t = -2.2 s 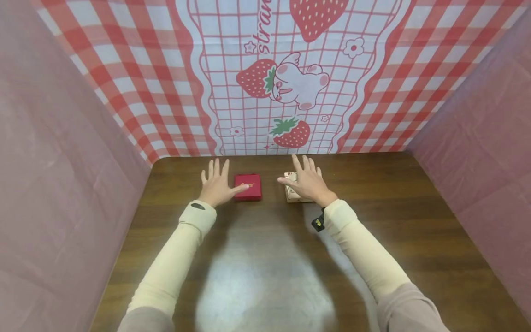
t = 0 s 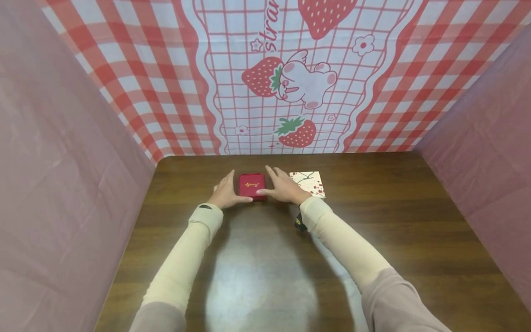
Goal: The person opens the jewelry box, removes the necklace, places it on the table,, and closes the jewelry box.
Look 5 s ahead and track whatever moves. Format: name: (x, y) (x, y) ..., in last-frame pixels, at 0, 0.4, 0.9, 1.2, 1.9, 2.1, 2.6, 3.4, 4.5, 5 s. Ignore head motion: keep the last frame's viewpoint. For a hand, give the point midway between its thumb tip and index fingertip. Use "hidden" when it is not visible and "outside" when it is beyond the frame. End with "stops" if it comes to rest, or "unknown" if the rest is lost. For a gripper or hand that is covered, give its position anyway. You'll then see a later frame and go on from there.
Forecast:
red box lid with gold lettering: (252, 185) (252, 185) (252, 185) (251, 184) (251, 187) (251, 188) (253, 189) (256, 187) (260, 192) (262, 195)
red jewelry box base: (253, 198) (253, 198) (252, 196) (251, 197) (251, 198) (251, 199) (253, 202) (255, 200) (259, 206) (260, 209)
left hand: (248, 183) (250, 185) (252, 187) (251, 187) (250, 188) (251, 189) (253, 190) (254, 188) (259, 194) (259, 197)
right hand: (267, 178) (263, 182) (261, 184) (261, 186) (261, 187) (261, 189) (263, 190) (265, 187) (269, 194) (269, 197)

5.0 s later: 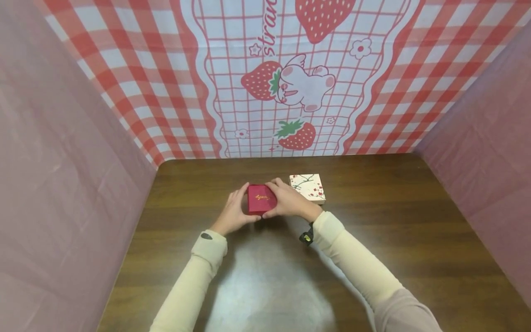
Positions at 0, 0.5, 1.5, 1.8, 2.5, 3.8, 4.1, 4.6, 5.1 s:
red box lid with gold lettering: (262, 197) (264, 198) (267, 198) (269, 198) (269, 198) (272, 191) (278, 193) (287, 196) (293, 200)
red jewelry box base: (261, 211) (262, 212) (265, 212) (265, 213) (265, 213) (260, 205) stops
right hand: (269, 200) (271, 200) (273, 200) (275, 202) (276, 201) (277, 194) (283, 196) (292, 200) (298, 204)

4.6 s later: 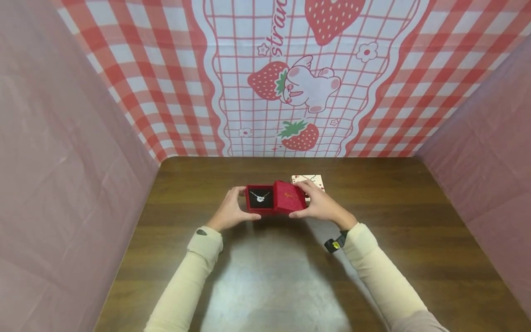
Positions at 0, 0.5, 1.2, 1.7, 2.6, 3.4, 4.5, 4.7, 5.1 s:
red box lid with gold lettering: (290, 196) (296, 200) (304, 214) (308, 227) (311, 237) stops
right hand: (295, 199) (301, 204) (310, 217) (314, 229) (318, 238) (317, 233) (310, 204) (303, 198) (286, 194)

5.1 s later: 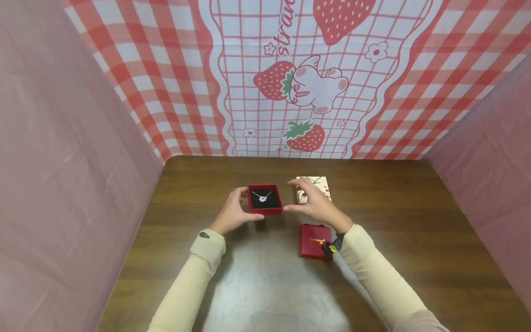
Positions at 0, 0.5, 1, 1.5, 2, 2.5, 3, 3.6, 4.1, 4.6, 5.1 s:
red jewelry box base: (265, 199) (264, 199) (263, 198) (262, 198) (261, 196) (259, 195) (257, 196) stops
silver pendant necklace: (263, 198) (263, 198) (261, 198) (261, 198) (259, 196) (257, 195) (255, 195) stops
black jewelry insert pad: (265, 198) (264, 199) (263, 198) (262, 198) (261, 196) (259, 195) (257, 196) stops
right hand: (291, 196) (278, 196) (273, 197) (273, 197) (272, 196) (270, 194) (267, 196) (264, 196) stops

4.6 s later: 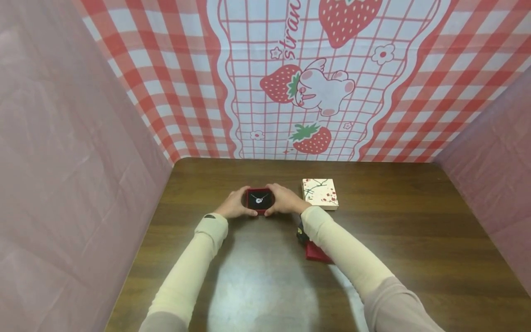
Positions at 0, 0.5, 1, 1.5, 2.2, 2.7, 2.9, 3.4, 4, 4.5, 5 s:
silver pendant necklace: (259, 200) (258, 200) (259, 201) (258, 200) (257, 200) (258, 199) (258, 200) (255, 196) (258, 190) stops
right hand: (270, 201) (268, 201) (269, 192) (264, 199) (265, 203) (268, 202) (266, 202) (259, 196) (263, 192) stops

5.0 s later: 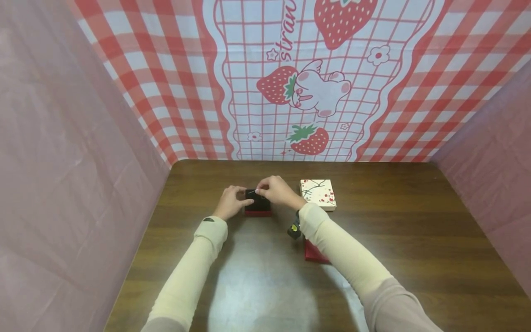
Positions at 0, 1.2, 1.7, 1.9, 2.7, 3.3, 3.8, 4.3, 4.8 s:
silver pendant necklace: (257, 190) (257, 188) (257, 186) (257, 185) (259, 185) (262, 186) (264, 185) (270, 181) (273, 177)
black jewelry insert pad: (258, 200) (258, 199) (259, 197) (259, 196) (260, 198) (266, 208) (271, 215) (268, 207) (265, 203)
left hand: (255, 194) (255, 195) (255, 192) (255, 190) (256, 192) (266, 201) (272, 206) (266, 199) (261, 195)
right hand: (261, 191) (262, 188) (262, 186) (263, 185) (264, 185) (267, 185) (268, 184) (276, 176) (279, 170)

